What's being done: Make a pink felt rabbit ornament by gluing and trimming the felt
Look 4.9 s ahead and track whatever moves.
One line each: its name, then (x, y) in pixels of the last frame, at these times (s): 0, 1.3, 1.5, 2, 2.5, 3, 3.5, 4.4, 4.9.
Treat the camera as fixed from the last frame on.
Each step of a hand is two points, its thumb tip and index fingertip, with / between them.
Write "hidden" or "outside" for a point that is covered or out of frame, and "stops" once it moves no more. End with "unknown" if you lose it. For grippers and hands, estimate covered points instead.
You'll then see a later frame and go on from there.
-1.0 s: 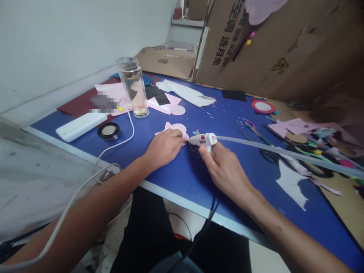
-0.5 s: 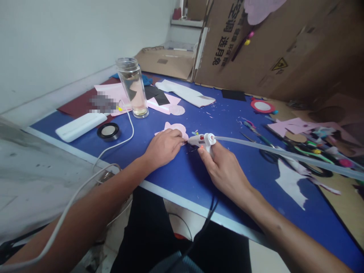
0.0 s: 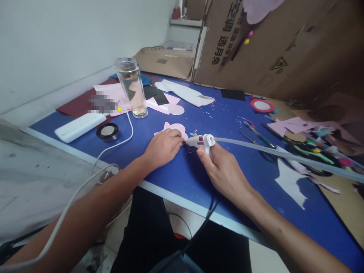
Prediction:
white hot glue gun: (203, 142) (231, 137) (232, 136) (235, 136) (235, 136) (237, 135) (239, 134) (242, 133) (232, 130)
left hand: (181, 142)/(184, 144) (182, 146)/(186, 144) (186, 150)/(185, 143) (186, 154)/(184, 144) (186, 154)/(187, 141) (180, 147)/(184, 138) (181, 149)/(187, 142) stops
right hand: (200, 150)/(202, 155) (224, 140)/(217, 154) (225, 140)/(216, 154) (225, 140)/(217, 154) (225, 140)/(217, 153) (226, 139)/(218, 153) (228, 139)/(219, 152) (229, 137)/(221, 152) (222, 132)/(212, 146)

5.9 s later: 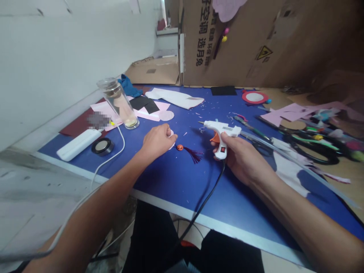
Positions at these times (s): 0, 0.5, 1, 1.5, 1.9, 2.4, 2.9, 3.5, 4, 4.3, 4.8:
white hot glue gun: (221, 131) (219, 132) (218, 134) (218, 134) (217, 136) (210, 141) stops
pink felt rabbit ornament with tassel: (168, 140) (166, 140) (166, 141) (166, 141) (163, 138) (164, 138) (164, 137) (172, 109) (213, 85) (225, 78) (216, 91)
left hand: (174, 136)/(169, 138) (171, 134)/(164, 138) (174, 137)/(171, 135) (175, 137)/(171, 139) (160, 128)/(160, 123) (159, 141)/(157, 134) (162, 147)/(156, 134) (168, 120)/(171, 123) (205, 99)/(202, 107) (216, 93)/(214, 98) (210, 95)/(206, 102)
right hand: (219, 131)/(215, 139) (216, 133)/(211, 140) (215, 133)/(211, 140) (215, 134)/(211, 141) (213, 138)/(212, 140) (224, 157)/(219, 154) (167, 132)/(168, 126) (178, 109)/(185, 109) (213, 104)/(216, 97) (224, 98)/(228, 89) (215, 106)/(219, 97)

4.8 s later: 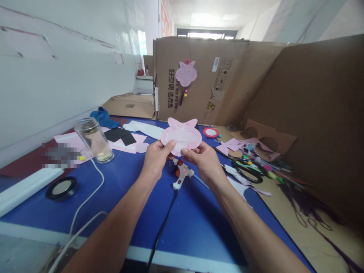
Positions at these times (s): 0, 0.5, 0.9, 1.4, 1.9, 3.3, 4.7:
left hand: (177, 140)/(176, 143) (177, 143)/(175, 143) (177, 142)/(174, 145) (170, 137)/(168, 148) (171, 138)/(167, 149) (178, 146)/(174, 153) (180, 145)/(177, 146)

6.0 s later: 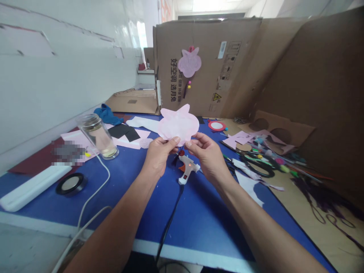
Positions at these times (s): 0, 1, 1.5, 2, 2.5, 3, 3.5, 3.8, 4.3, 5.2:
pink felt rabbit ornament with tassel: (179, 127) (180, 127) (179, 126) (183, 130) (188, 132) (189, 131) (189, 131) (188, 132) (185, 133) (186, 133)
left hand: (183, 138)/(179, 137) (184, 140)/(181, 140) (183, 140)/(179, 139) (185, 139)/(181, 138) (186, 140)/(183, 138) (178, 132)/(178, 140) (183, 139)/(181, 139) stops
right hand: (184, 143)/(188, 136) (181, 145)/(186, 139) (189, 138)/(190, 135) (187, 142)/(192, 133) (194, 137)/(198, 130) (195, 136)/(199, 130) (196, 136)/(200, 130) (194, 137)/(198, 130) stops

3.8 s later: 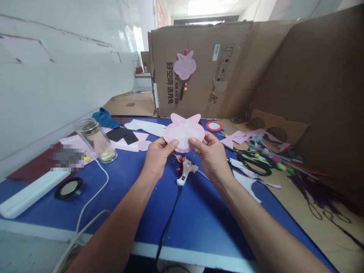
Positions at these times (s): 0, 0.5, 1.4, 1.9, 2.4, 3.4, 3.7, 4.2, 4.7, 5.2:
pink felt rabbit ornament with tassel: (184, 133) (182, 135) (182, 135) (180, 134) (173, 131) (179, 134) (182, 136) (182, 136) stops
left hand: (180, 140)/(178, 137) (181, 141)/(177, 136) (181, 140)/(177, 136) (179, 138)/(176, 138) (172, 135)/(170, 137) (178, 139)/(175, 139) (177, 138)/(175, 140) (167, 131)/(169, 141) (171, 133)/(169, 142) (172, 133)/(169, 143)
right hand: (190, 138)/(194, 132) (188, 139)/(193, 132) (187, 139)/(192, 132) (189, 136)/(190, 133) (198, 131)/(190, 137) (186, 139)/(187, 137) (185, 141)/(187, 137) (186, 141)/(188, 137) (188, 139)/(189, 136) (188, 138)/(189, 134)

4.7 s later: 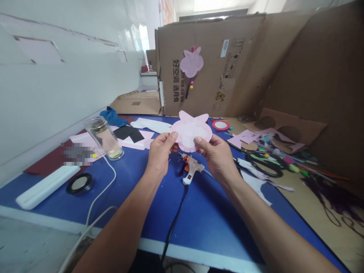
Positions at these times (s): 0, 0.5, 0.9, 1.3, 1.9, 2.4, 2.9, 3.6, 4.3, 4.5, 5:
pink felt rabbit ornament with tassel: (191, 132) (191, 132) (186, 135) (184, 136) (181, 135) (180, 135) (183, 137) (186, 139) (187, 140) (187, 139) (186, 143)
left hand: (179, 131)/(176, 141) (179, 131)/(175, 141) (186, 135)/(182, 133) (186, 135)/(181, 132) (184, 134)/(179, 130) (182, 134)/(178, 131) (184, 136)/(181, 132) (187, 138)/(184, 135) (188, 140)/(184, 136) (187, 139)/(183, 136) (177, 132)/(174, 133)
right hand: (195, 137)/(196, 135) (195, 137)/(196, 133) (191, 140)/(191, 135) (189, 141)/(190, 136) (189, 142)/(190, 140) (190, 140)/(192, 140) (196, 135)/(195, 139) (196, 136)/(197, 138) (191, 140)/(189, 138) (189, 142)/(188, 139) (187, 144)/(188, 140)

